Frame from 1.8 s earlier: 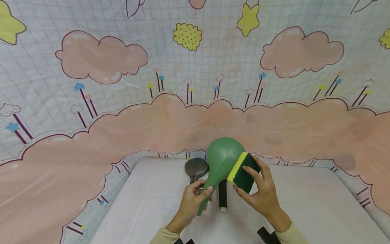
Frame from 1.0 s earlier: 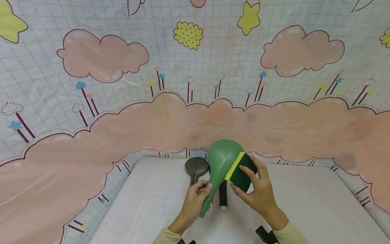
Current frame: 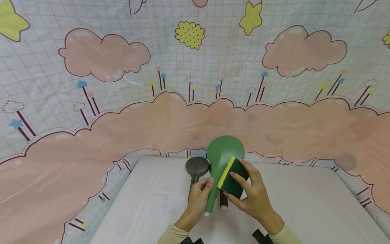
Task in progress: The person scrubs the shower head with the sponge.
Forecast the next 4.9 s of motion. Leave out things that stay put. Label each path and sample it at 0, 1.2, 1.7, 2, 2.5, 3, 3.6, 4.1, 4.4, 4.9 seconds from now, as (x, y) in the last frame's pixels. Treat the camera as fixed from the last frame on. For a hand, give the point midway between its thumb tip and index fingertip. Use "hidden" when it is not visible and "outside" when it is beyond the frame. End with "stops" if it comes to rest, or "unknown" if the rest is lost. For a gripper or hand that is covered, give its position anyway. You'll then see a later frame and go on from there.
green shower head: (219, 164) (218, 161) (219, 162) (220, 162) (221, 163) (222, 165) (224, 168) stops
yellow and green sponge: (233, 178) (225, 192) (228, 188) (232, 184) (236, 180) (242, 176) (249, 171) stops
right hand: (223, 184) (216, 199) (219, 196) (223, 191) (227, 187) (233, 182) (241, 178) (244, 176) (242, 177) (243, 179)

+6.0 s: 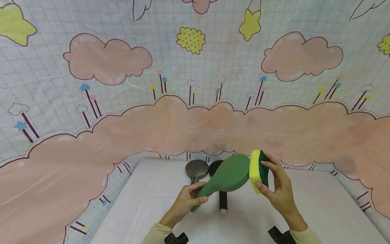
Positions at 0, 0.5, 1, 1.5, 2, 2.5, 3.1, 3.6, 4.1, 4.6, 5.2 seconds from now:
green shower head: (224, 179) (222, 181) (222, 175) (224, 169) (225, 169) (228, 172) (226, 173) stops
yellow and green sponge: (259, 171) (257, 171) (251, 174) (249, 174) (241, 177) (245, 175) (243, 177) (239, 180) (251, 172) (256, 168) (255, 170)
left hand: (205, 190) (203, 191) (205, 189) (212, 185) (215, 185) (218, 188) (215, 190) (214, 192) (214, 195) (211, 195) (208, 195)
right hand: (254, 172) (254, 172) (245, 179) (240, 179) (232, 184) (237, 180) (235, 183) (232, 186) (244, 178) (249, 171) (250, 170)

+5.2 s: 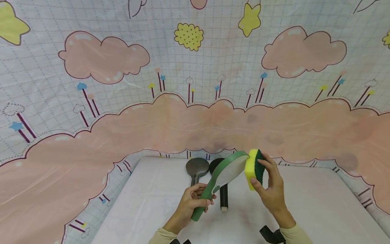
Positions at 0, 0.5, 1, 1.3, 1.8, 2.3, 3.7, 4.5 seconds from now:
yellow and green sponge: (255, 169) (262, 172) (259, 171) (257, 170) (254, 168) (249, 169) (243, 173) (249, 164)
left hand: (208, 194) (206, 198) (205, 196) (208, 194) (211, 191) (213, 188) (213, 184) (214, 189)
right hand: (250, 169) (262, 167) (260, 166) (258, 166) (251, 166) (243, 173) (235, 179) (240, 170)

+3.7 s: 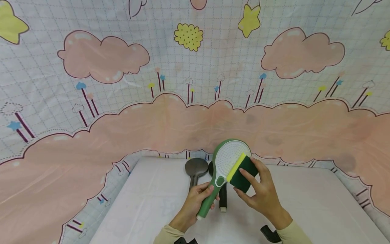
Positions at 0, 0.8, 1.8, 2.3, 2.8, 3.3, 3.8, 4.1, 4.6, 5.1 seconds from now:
green shower head: (224, 169) (225, 173) (222, 174) (223, 178) (222, 184) (222, 179) (221, 173) (221, 169) (222, 168) (221, 164)
yellow and green sponge: (242, 173) (248, 164) (240, 166) (238, 164) (232, 169) (238, 169) (236, 172) (233, 177) (234, 175) (227, 184)
left hand: (212, 185) (213, 189) (215, 190) (217, 191) (217, 190) (216, 187) (214, 185) (213, 182) stops
right hand: (234, 179) (240, 170) (232, 173) (229, 171) (224, 177) (230, 175) (229, 180) (225, 184) (226, 182) (220, 191)

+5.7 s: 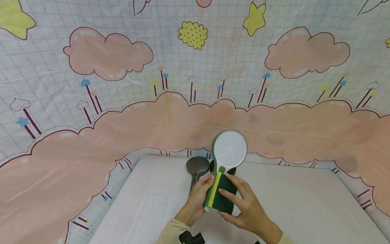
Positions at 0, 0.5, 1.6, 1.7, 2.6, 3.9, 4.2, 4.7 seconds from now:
green shower head: (224, 161) (224, 160) (222, 162) (221, 161) (223, 163) (223, 166) (224, 167) (224, 169)
yellow and green sponge: (221, 192) (221, 196) (222, 195) (221, 197) (228, 190) (232, 190) (235, 187) (238, 181)
left hand: (213, 175) (213, 172) (214, 176) (213, 176) (215, 178) (216, 183) (217, 186) (215, 188)
right hand: (215, 201) (215, 204) (216, 204) (215, 205) (221, 199) (224, 199) (227, 195) (231, 189)

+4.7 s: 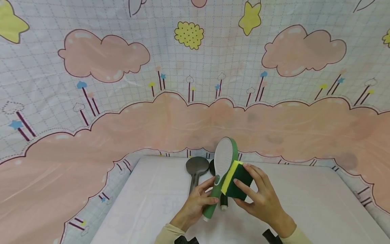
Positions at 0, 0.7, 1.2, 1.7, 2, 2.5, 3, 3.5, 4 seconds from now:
yellow and green sponge: (237, 180) (245, 169) (238, 174) (231, 180) (237, 174) (231, 183) (226, 194) (225, 199) (228, 196)
left hand: (214, 188) (217, 193) (218, 191) (215, 187) (216, 187) (214, 184) (214, 180) (216, 182) (216, 185)
right hand: (230, 189) (239, 177) (233, 182) (225, 188) (230, 182) (224, 191) (219, 203) (218, 209) (221, 204)

